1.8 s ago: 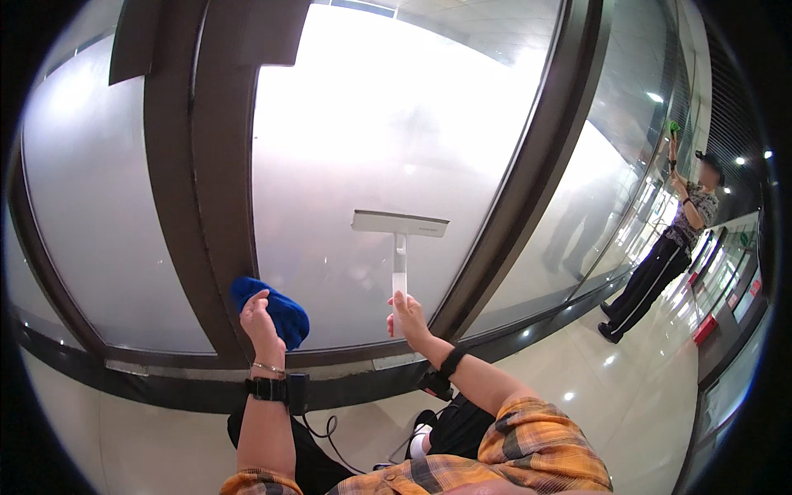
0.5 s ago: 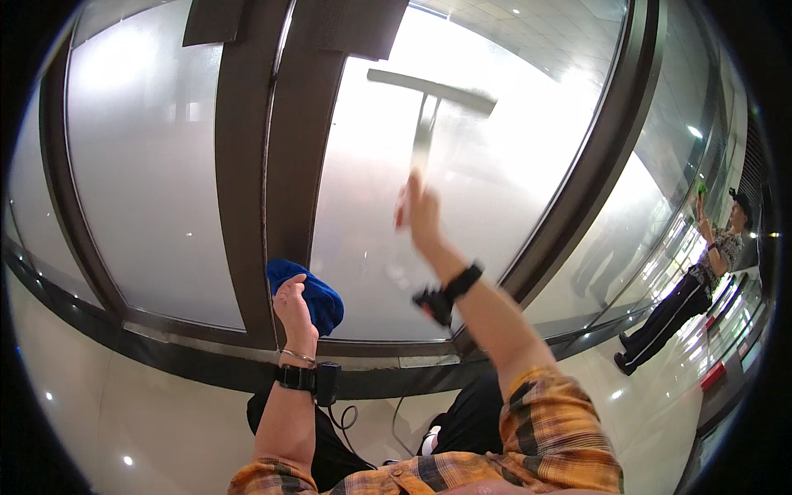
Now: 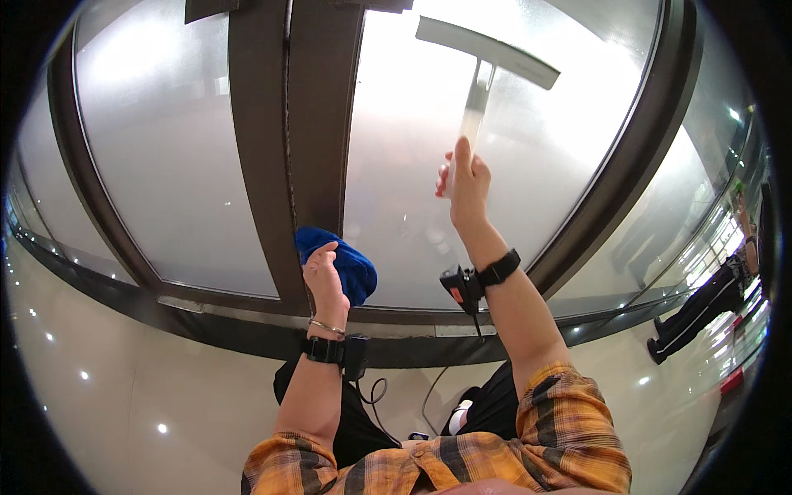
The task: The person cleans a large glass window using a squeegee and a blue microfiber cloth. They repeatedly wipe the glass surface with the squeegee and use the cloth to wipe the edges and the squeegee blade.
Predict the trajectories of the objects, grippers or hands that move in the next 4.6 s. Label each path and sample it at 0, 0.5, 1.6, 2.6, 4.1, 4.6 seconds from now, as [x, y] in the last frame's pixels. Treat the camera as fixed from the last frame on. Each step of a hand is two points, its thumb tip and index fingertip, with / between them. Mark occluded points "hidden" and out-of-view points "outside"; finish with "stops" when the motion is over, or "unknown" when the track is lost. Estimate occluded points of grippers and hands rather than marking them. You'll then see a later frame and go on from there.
white squeegee: [483, 74] [421, 253] [419, 199] [418, 295] [461, 202] [445, 273]
blue microfiber cloth: [340, 264] [331, 265] [314, 263] stops
left hand: [330, 252]/[336, 244] [326, 252]/[330, 243] [302, 256]/[292, 244] [291, 256]/[291, 247] [298, 253]/[298, 246] [299, 254]/[300, 247]
right hand: [459, 146]/[444, 171] [427, 305]/[429, 317] [414, 266]/[421, 272] [427, 330]/[437, 334] [440, 259]/[433, 272] [435, 311]/[430, 324]

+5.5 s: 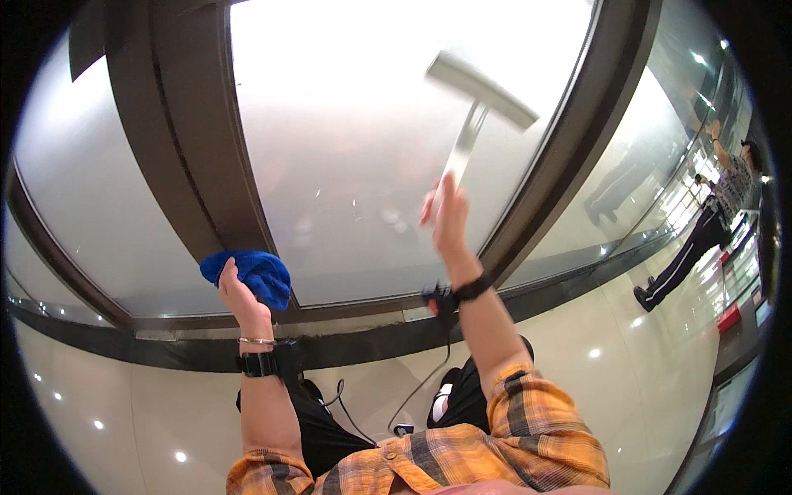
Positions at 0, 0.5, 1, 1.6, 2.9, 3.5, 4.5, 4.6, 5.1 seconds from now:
white squeegee: [475, 114] [414, 253] [438, 115] outside [376, 173] [360, 237] [352, 210] [349, 248] [346, 269]
blue microfiber cloth: [251, 276] [253, 278] [256, 275] [259, 272] [247, 277] [238, 279] [223, 287] [222, 287] [230, 286]
left hand: [228, 267]/[232, 256] [229, 267]/[233, 256] [233, 267]/[238, 255] [237, 261]/[242, 251] [229, 265]/[232, 255] [216, 270]/[219, 259] [204, 279]/[203, 268] [205, 279]/[204, 268] [210, 276]/[210, 267]
right hand: [450, 176]/[434, 193] [406, 292]/[400, 309] [413, 186]/[404, 208] [429, 10]/[403, 34] [360, 244]/[361, 262] [366, 296]/[372, 306] [355, 266]/[365, 267] [358, 293]/[370, 294] [363, 305]/[376, 303]

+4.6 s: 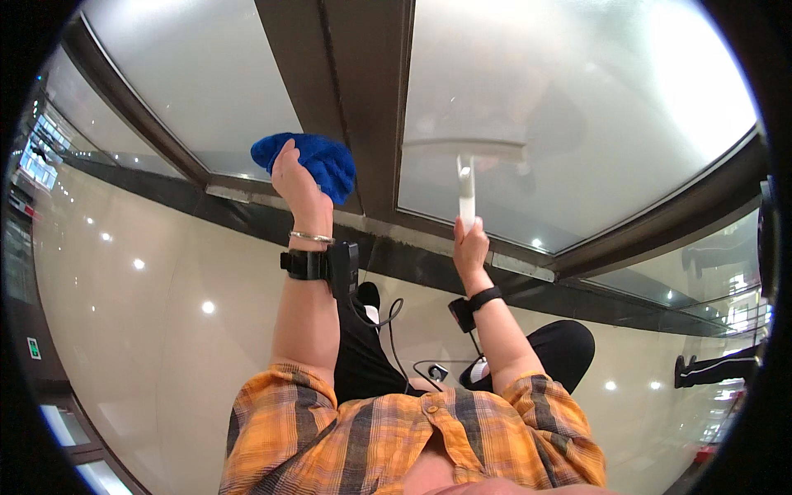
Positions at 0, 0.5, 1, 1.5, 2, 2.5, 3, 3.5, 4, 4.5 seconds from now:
white squeegee: [465, 166] [453, 187] [428, 210] [547, 236] [623, 226] [692, 94] [618, 150] hidden [549, 138] [521, 121]
blue microfiber cloth: [309, 163] [318, 164] [327, 164] [353, 160] [368, 160] [372, 160] [372, 161] [376, 161] [381, 161] [383, 155]
left hand: [292, 149]/[294, 138] [298, 148]/[301, 138] [303, 147]/[308, 136] [330, 140]/[336, 128] [356, 140]/[361, 127] [365, 142]/[371, 131] [367, 144]/[373, 132] [368, 144]/[375, 132] [373, 145]/[382, 133] [378, 144]/[385, 135]
right hand: [456, 217]/[468, 224] [456, 232]/[469, 235] [457, 252]/[470, 252] [573, 275]/[583, 280] [620, 285]/[630, 294] [663, 163]/[650, 177] [580, 200]/[570, 209] [674, 82]/[650, 102] [525, 203]/[521, 217] [498, 191]/[493, 206]

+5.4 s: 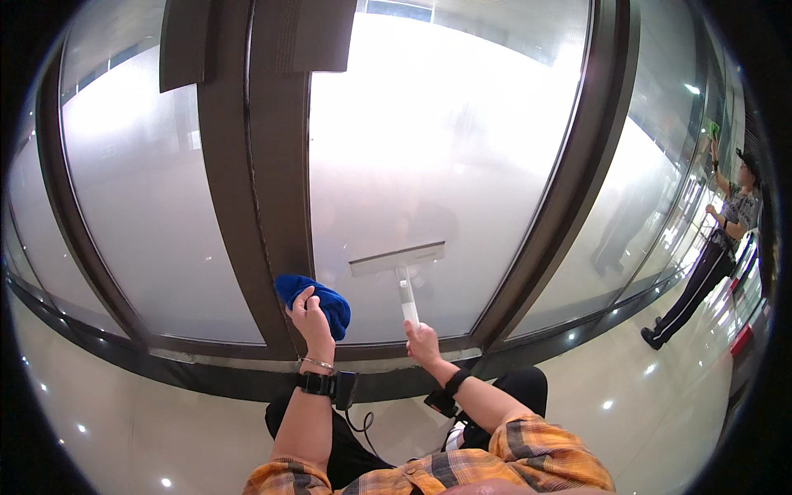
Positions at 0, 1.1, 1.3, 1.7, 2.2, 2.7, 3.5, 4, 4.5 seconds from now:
white squeegee: [402, 273] [486, 73] [441, 126] [468, 45] [414, 180] [385, 242] [386, 293] [393, 236] [413, 224]
blue microfiber cloth: [318, 304] [317, 305] [320, 304] [320, 303] [315, 304] [316, 303] [304, 308] [295, 309] [292, 310]
left hand: [313, 296]/[315, 288] [312, 296]/[315, 288] [314, 295]/[317, 288] [314, 295]/[318, 288] [309, 299]/[311, 290] [309, 298]/[310, 290] [292, 301]/[282, 290] [280, 300]/[271, 291] [277, 303]/[269, 293]
right hand: [405, 317]/[407, 332] [459, 119]/[449, 138] [426, 185]/[424, 204] [445, 90]/[436, 109] [404, 246]/[407, 260] [385, 300]/[393, 307] [397, 335]/[408, 338] [391, 288]/[399, 292] [398, 281]/[403, 289]

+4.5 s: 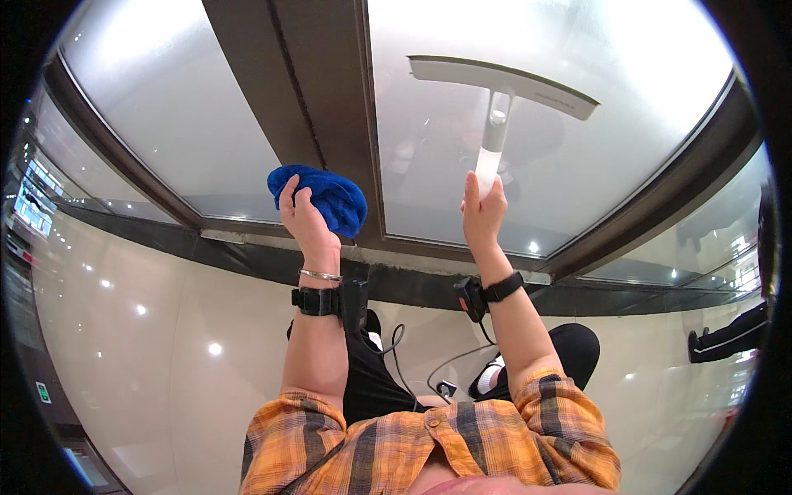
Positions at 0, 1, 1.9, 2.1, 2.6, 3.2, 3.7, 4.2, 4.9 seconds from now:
white squeegee: [499, 106] [446, 213] [442, 237] [413, 224] [502, 243] [633, 196] [700, 106] [623, 40] hidden
blue microfiber cloth: [323, 197] [325, 199] [330, 197] [333, 196] [340, 198] [353, 199] [356, 198] [352, 197] [359, 194]
left hand: [303, 188]/[297, 175] [307, 188]/[300, 173] [309, 187]/[307, 172] [313, 185]/[311, 171] [319, 183]/[317, 169] [336, 181]/[337, 169] [342, 182]/[341, 169] [339, 185]/[339, 170] [348, 182]/[346, 169]
right hand: [467, 177]/[473, 188] [451, 256]/[464, 260] [456, 274]/[469, 277] [438, 260]/[451, 258] [532, 272]/[545, 271] [659, 244]/[672, 254] [709, 189]/[707, 199] [597, 110]/[586, 126] outside/[557, 4]

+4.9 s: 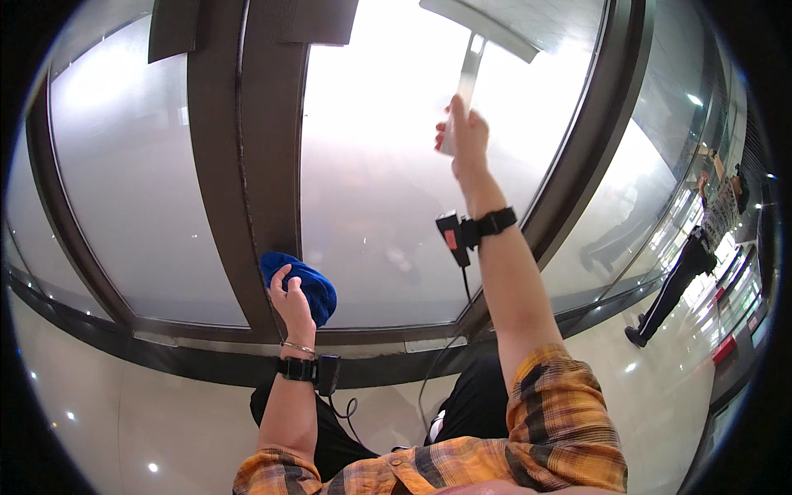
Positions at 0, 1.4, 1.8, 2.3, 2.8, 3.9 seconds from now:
white squeegee: [474, 49] [423, 212] [409, 218] [401, 223] [409, 224] [406, 231]
blue microfiber cloth: [303, 286] [275, 301] [227, 110] [290, 255] [230, 150] [225, 242]
left hand: [294, 276]/[290, 265] [254, 284]/[262, 284] [226, 116]/[208, 99] [284, 274]/[282, 243] [238, 160]/[210, 147] [220, 240]/[201, 238]
right hand: [454, 102]/[444, 121] [403, 271]/[401, 280] [388, 279]/[382, 288] [384, 280]/[378, 289] [394, 284]/[388, 293] [398, 290]/[392, 298]

